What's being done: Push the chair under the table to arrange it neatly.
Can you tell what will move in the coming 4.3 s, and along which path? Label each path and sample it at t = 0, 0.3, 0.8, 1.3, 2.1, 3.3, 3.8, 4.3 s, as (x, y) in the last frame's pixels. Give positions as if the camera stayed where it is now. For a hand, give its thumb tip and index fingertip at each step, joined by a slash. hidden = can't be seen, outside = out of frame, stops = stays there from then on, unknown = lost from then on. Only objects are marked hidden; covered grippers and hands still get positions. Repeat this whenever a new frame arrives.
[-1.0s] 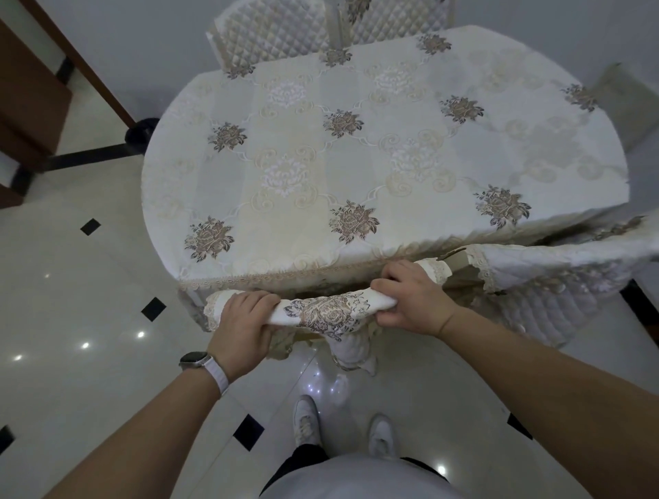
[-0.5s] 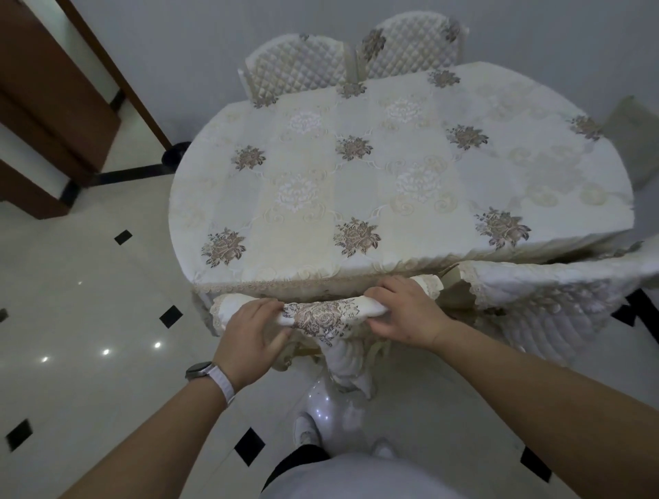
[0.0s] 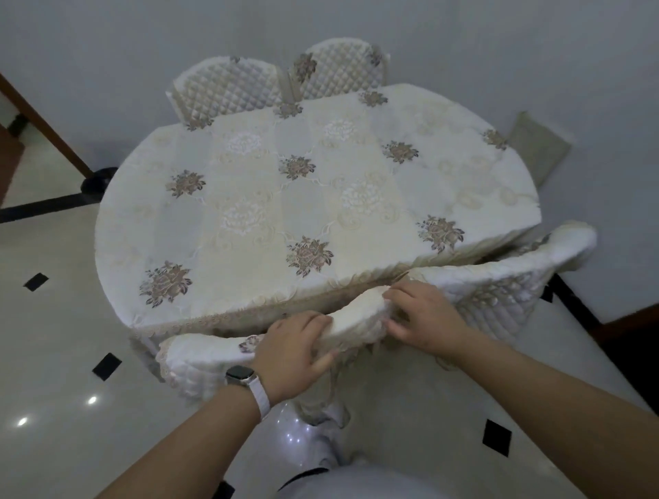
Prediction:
chair with white quilted cover: (252, 355) (261, 353) (276, 349) (294, 343) (293, 340) (291, 342) (289, 343) (301, 343)
chair with white quilted cover: (499, 288) (506, 287) (519, 276) (522, 269) (521, 270) (516, 284) (517, 287) (518, 289)
left hand: (338, 348)/(330, 321) (377, 318)/(371, 292) (377, 309)/(365, 298) (377, 310)/(359, 307) (382, 305)/(363, 304) (355, 330)/(352, 310) (358, 333)/(354, 316) (384, 311)/(373, 292)
right hand: (389, 326)/(389, 306) (442, 320)/(446, 293) (456, 295)/(453, 276) (446, 285)/(447, 272) (448, 287)/(446, 271) (515, 306)/(516, 285) (497, 290)/(494, 274) (496, 297)/(488, 281)

